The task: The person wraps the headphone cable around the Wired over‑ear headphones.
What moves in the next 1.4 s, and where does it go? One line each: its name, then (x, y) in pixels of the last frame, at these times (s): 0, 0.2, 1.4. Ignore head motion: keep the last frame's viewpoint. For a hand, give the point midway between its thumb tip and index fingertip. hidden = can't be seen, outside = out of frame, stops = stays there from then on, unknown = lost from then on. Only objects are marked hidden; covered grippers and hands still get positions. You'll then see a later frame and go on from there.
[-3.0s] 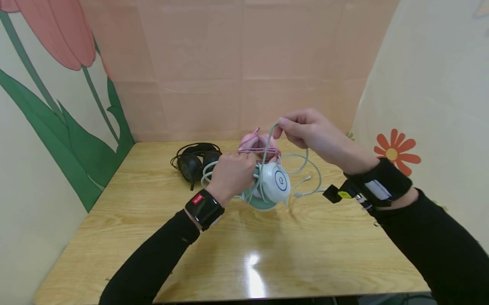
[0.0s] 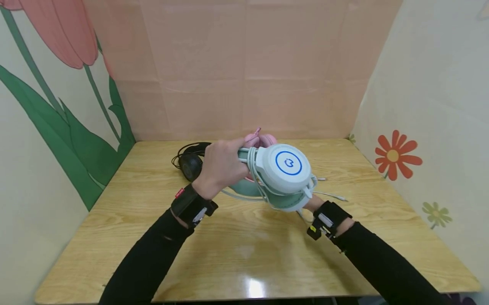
mint green wired headphones: (274, 176) (271, 173) (256, 157)
left hand: (264, 154) (258, 156) (240, 145)

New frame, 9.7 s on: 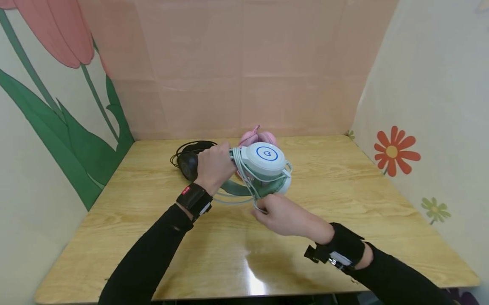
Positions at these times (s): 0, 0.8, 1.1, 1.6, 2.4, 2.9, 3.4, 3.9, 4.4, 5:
mint green wired headphones: (257, 170) (264, 178) (262, 195) (268, 199) (258, 190) (256, 195) (261, 182) (268, 166) (274, 158) (302, 162)
left hand: (245, 156) (260, 163) (268, 166) (271, 172) (262, 169) (261, 172) (264, 150) (249, 148) (271, 154) (294, 158)
right hand: (272, 216) (275, 210) (274, 200) (278, 184) (273, 174) (273, 184) (283, 170) (303, 159) (304, 158) (331, 165)

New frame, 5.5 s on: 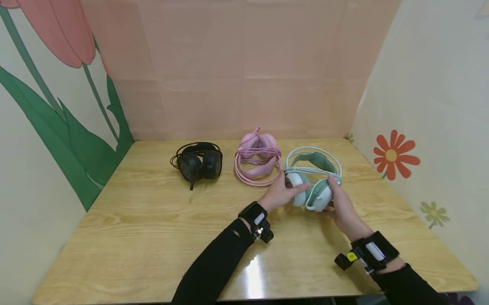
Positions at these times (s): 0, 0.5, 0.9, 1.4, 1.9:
mint green wired headphones: (313, 178) (316, 181) (315, 181) (316, 173) (315, 168)
right hand: (338, 181) (335, 190) (336, 185) (341, 175) (340, 169)

